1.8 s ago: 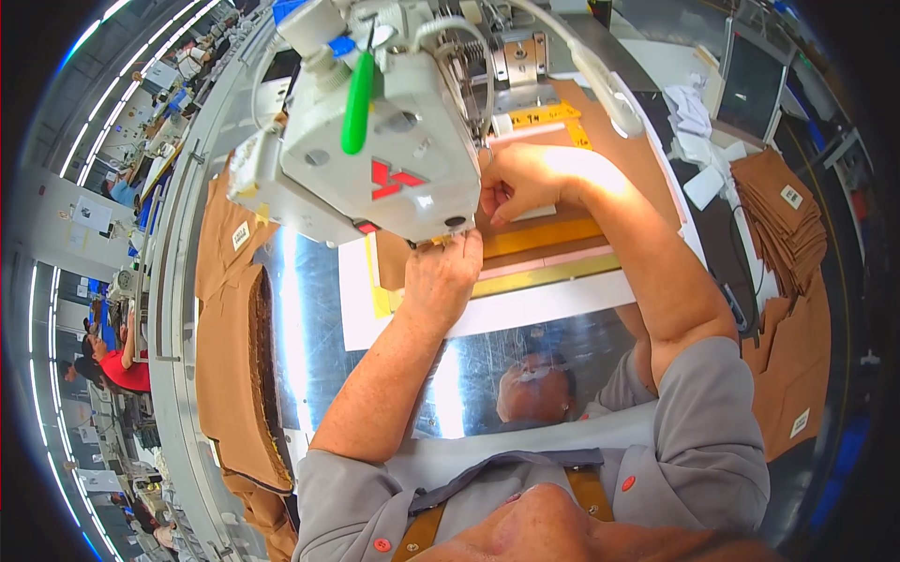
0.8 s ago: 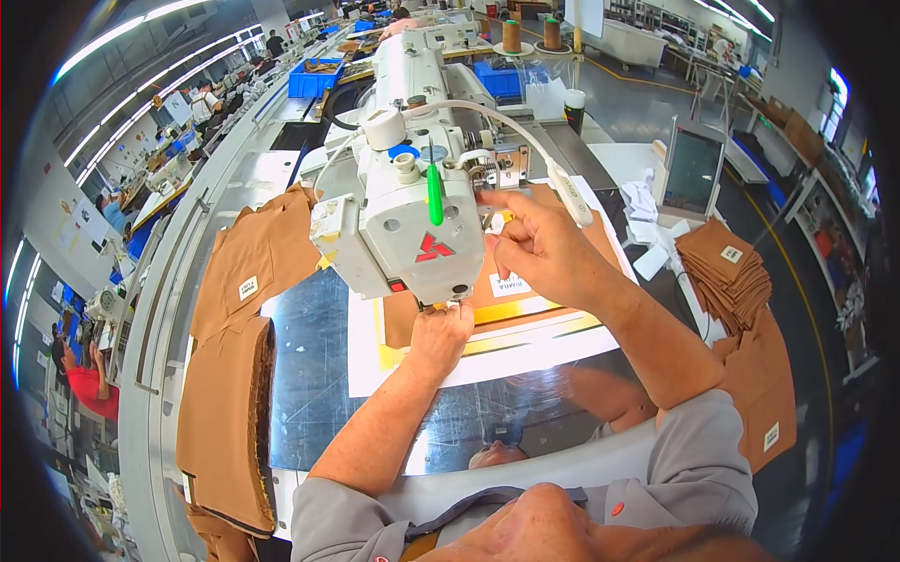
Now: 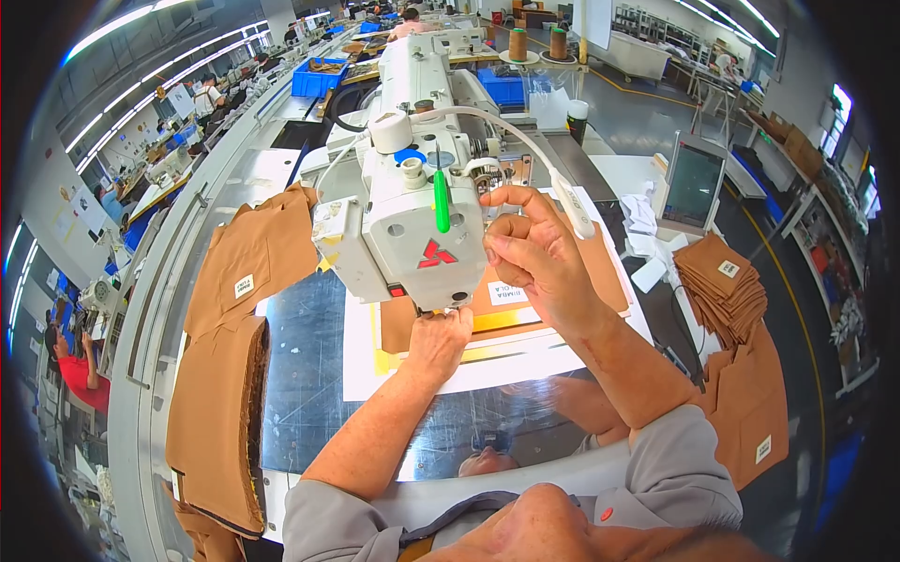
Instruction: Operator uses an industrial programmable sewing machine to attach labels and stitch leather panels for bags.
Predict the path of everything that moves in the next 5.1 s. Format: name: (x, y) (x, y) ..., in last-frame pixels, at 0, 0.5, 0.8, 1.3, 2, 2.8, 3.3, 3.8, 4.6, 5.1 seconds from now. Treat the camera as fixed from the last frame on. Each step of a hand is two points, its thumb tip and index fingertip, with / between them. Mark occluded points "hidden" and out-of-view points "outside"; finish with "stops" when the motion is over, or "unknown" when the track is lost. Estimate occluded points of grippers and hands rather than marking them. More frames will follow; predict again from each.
left hand: (455, 324)/(457, 325) (459, 334)/(462, 335) (471, 337)/(472, 329) (476, 355)/(449, 320) (460, 350)/(452, 317) (483, 363)/(470, 314) (506, 359)/(473, 314) (506, 356)/(469, 317) (506, 352)/(468, 312) (510, 367)/(473, 322)
right hand: (497, 244)/(482, 202) (497, 254)/(490, 221) (500, 267)/(491, 243) (469, 277)/(466, 258) (454, 280)/(453, 254) (454, 291)/(450, 256) (464, 295)/(457, 256) (463, 292)/(457, 256) (461, 289)/(462, 260) (463, 292)/(462, 269)

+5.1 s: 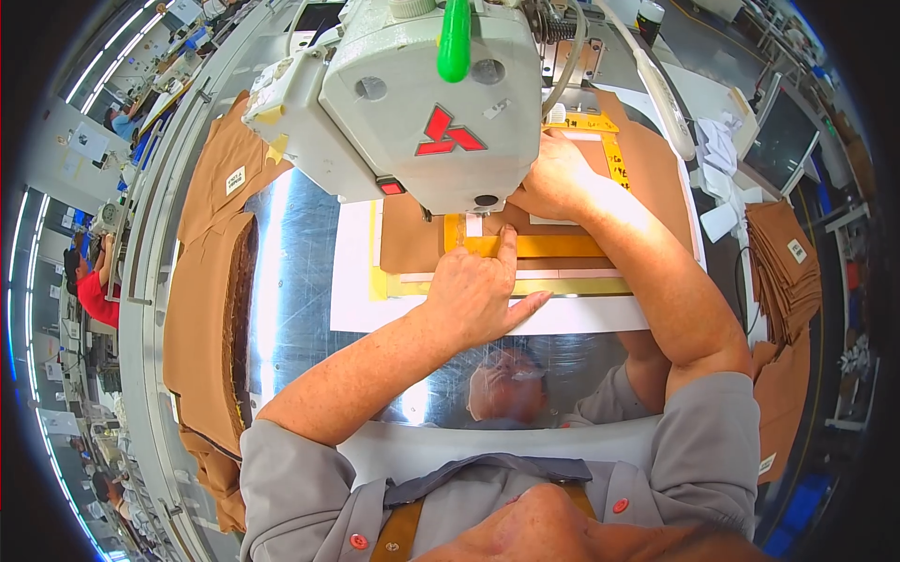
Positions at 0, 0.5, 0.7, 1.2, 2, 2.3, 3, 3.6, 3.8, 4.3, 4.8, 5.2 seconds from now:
brown fabric panel with labelled pocket: (540, 194) (540, 223) (541, 234) (541, 263) (537, 281) (535, 282) (540, 284) (544, 273) (546, 270) (545, 274) (541, 271) (537, 270)
left hand: (542, 297)/(503, 231) (532, 331)/(508, 259) (509, 330)/(487, 259) (502, 372)/(490, 289) (444, 344)/(436, 337) (470, 340)/(485, 328) (490, 332)/(501, 287) (510, 320)/(496, 250) (508, 319)/(504, 240) (505, 316)/(516, 252) (507, 313)/(513, 252) (502, 313)/(505, 254)
right hand: (494, 190)/(497, 161) (507, 214)/(497, 184) (508, 228)/(497, 190) (510, 262)/(501, 216) (511, 288)/(499, 234) (511, 287)/(500, 233) (518, 290)/(500, 229) (577, 285)/(603, 226) (576, 287)/(608, 225) (569, 288)/(584, 222) (558, 281)/(571, 220) (560, 282)/(571, 223)

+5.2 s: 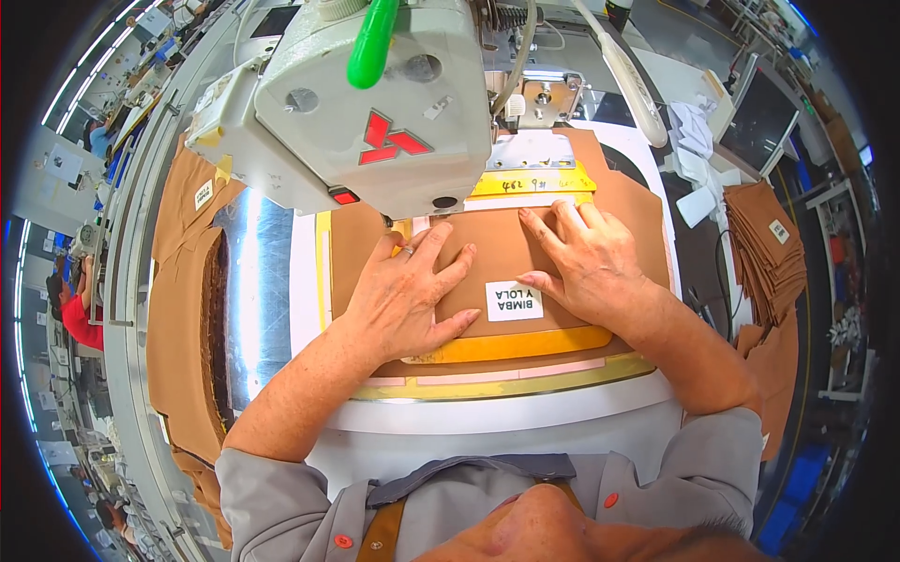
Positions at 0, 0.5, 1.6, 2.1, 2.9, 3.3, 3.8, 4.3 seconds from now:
brown fabric panel with labelled pocket: (499, 268) (476, 270) (417, 276) (396, 280) (397, 284) (398, 283) (396, 274) (393, 250)
left hand: (466, 315)/(465, 254) (450, 314)/(433, 255) (401, 312)/(376, 230) (417, 287)/(412, 232) (440, 313)/(448, 229) (440, 304)/(449, 236) (439, 295)/(450, 240) (440, 288)/(453, 249)
right hand: (525, 279)/(532, 217) (513, 280)/(520, 216) (474, 287)/(487, 228) (455, 302)/(455, 234) (483, 342)/(476, 331) (479, 356)/(472, 335) (483, 364)/(467, 328) (479, 338)/(463, 295)

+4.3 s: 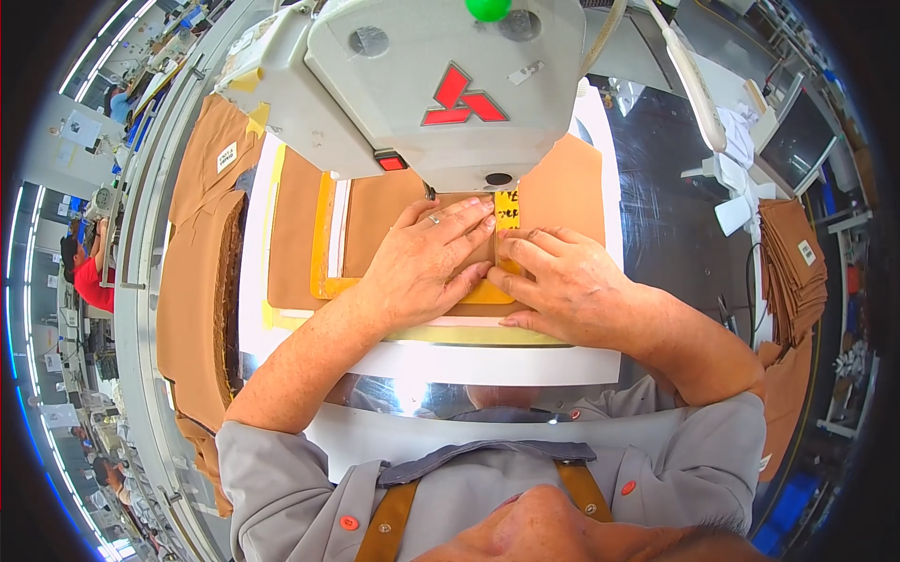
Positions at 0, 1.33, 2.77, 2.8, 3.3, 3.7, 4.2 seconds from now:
brown fabric panel with labelled pocket: (430, 225) (438, 189) (525, 148) (530, 145) (542, 233) (528, 354) (527, 345)
left hand: (475, 269)/(493, 230) (402, 279)/(402, 228) (396, 194)/(370, 163) (404, 193)/(379, 162) (385, 273)/(379, 288) (417, 438)/(391, 408) (454, 442)/(443, 417)
right hand: (511, 325)/(500, 279) (518, 251)/(515, 191) (648, 183)/(663, 157) (653, 182)/(667, 157) (679, 247)/(677, 239) (668, 396)/(692, 361) (638, 392)/(654, 358)

